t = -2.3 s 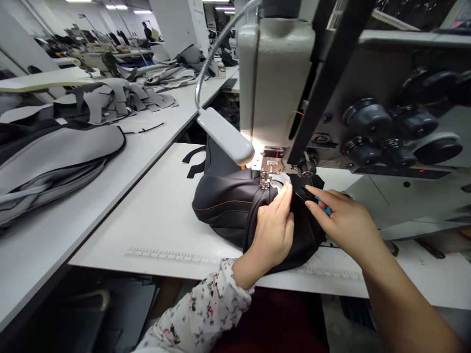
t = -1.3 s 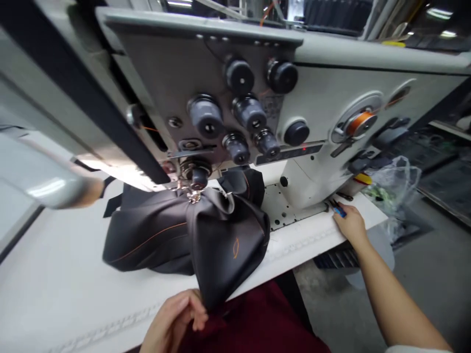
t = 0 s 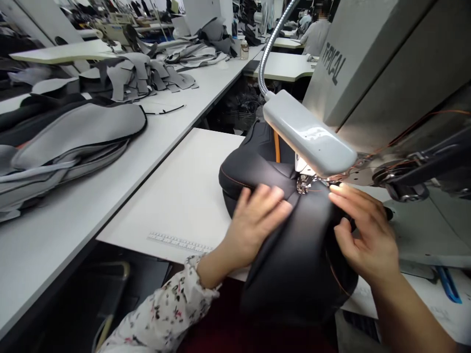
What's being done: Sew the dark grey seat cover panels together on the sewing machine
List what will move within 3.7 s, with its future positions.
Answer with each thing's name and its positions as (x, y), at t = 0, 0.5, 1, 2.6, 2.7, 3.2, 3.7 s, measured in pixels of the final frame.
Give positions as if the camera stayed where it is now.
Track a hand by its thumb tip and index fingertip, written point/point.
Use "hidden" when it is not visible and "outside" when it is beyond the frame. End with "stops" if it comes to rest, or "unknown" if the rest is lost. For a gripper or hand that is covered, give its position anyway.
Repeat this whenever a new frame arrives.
dark grey seat cover with orange stitching: (288, 221) (290, 224) (295, 220) (301, 212) (307, 212) (300, 214) (298, 213)
left hand: (268, 224)/(283, 202) (287, 235)/(289, 237) (287, 227)/(287, 231) (257, 201)/(270, 176) (254, 192)/(269, 167) (276, 247)/(305, 241) (275, 229)/(295, 228)
right hand: (339, 217)/(329, 194) (325, 223)/(312, 225) (330, 214)/(314, 216) unknown

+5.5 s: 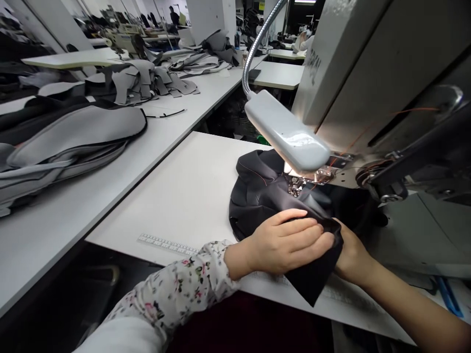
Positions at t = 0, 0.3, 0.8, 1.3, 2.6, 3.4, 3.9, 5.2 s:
dark grey seat cover with orange stitching: (291, 211) (296, 216) (292, 217) (290, 219) (292, 209) (285, 207) (283, 206) (286, 201)
left hand: (314, 247)/(323, 244) (271, 257)/(276, 262) (280, 242)/(295, 229) (275, 230)/(292, 229) (277, 235)/(289, 230) (274, 221)/(284, 231) (276, 212)/(289, 220) (295, 222)/(299, 208)

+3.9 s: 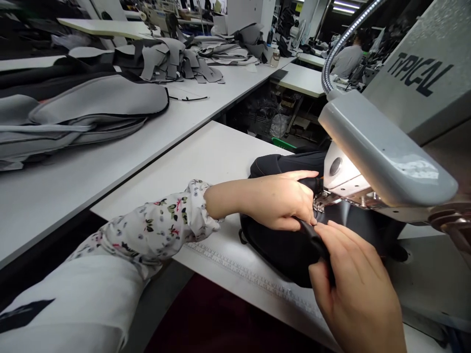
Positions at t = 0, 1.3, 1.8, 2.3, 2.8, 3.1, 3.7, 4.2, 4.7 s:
dark grey seat cover with orange stitching: (309, 221) (311, 215) (311, 212) (296, 196) (292, 199) (290, 200) (291, 197) stops
left hand: (300, 226)/(312, 237) (324, 242)/(325, 226) (328, 244)/(326, 227) (306, 221)/(316, 225) (306, 224)/(313, 228) (310, 224)/(315, 228) (313, 227)/(320, 228) (314, 229)/(323, 229) (316, 228)/(326, 226)
right hand: (319, 256)/(316, 229) (341, 234)/(327, 214) unknown

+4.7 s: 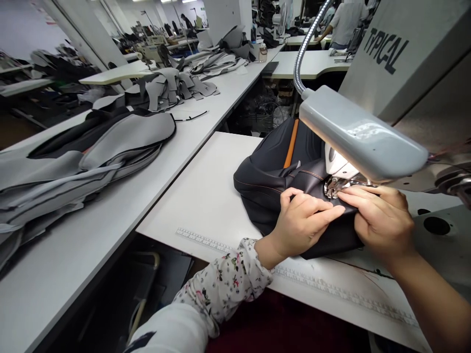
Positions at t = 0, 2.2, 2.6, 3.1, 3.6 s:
dark grey seat cover with orange stitching: (298, 188) (311, 205) (311, 201) (308, 189) (307, 190)
left hand: (331, 214)/(342, 209) (392, 311)/(337, 223) (369, 284)/(341, 223) (360, 253)/(354, 217) (359, 231)/(357, 202)

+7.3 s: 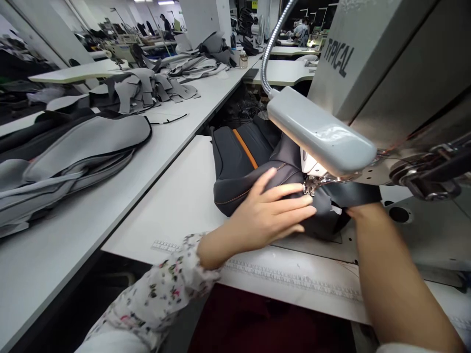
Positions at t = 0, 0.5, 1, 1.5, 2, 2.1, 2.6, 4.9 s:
dark grey seat cover with orange stitching: (283, 181) (270, 190) (284, 219) (287, 216) (295, 208) (294, 207) (286, 196) (271, 294)
left hand: (292, 221)/(303, 206) (240, 192)/(218, 212) (214, 180)/(216, 184) (313, 272)/(307, 227) (325, 271)/(306, 225) (329, 273)/(305, 228) (301, 261)/(307, 231) (309, 247)/(303, 255)

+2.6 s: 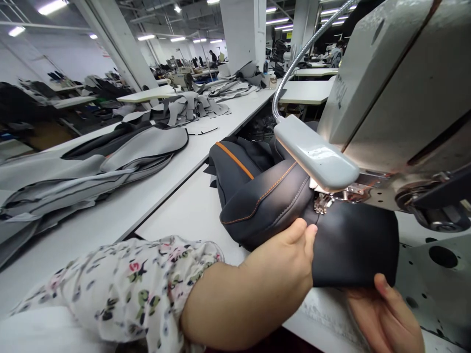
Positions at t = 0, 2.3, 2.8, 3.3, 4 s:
dark grey seat cover with orange stitching: (298, 211) (268, 306) (256, 214) (281, 219) (290, 232)
left hand: (304, 280)/(314, 249) (312, 264)/(305, 272) (314, 274)/(320, 250) outside/(319, 283) outside/(335, 258)
right hand: (376, 267)/(364, 249) outside unknown

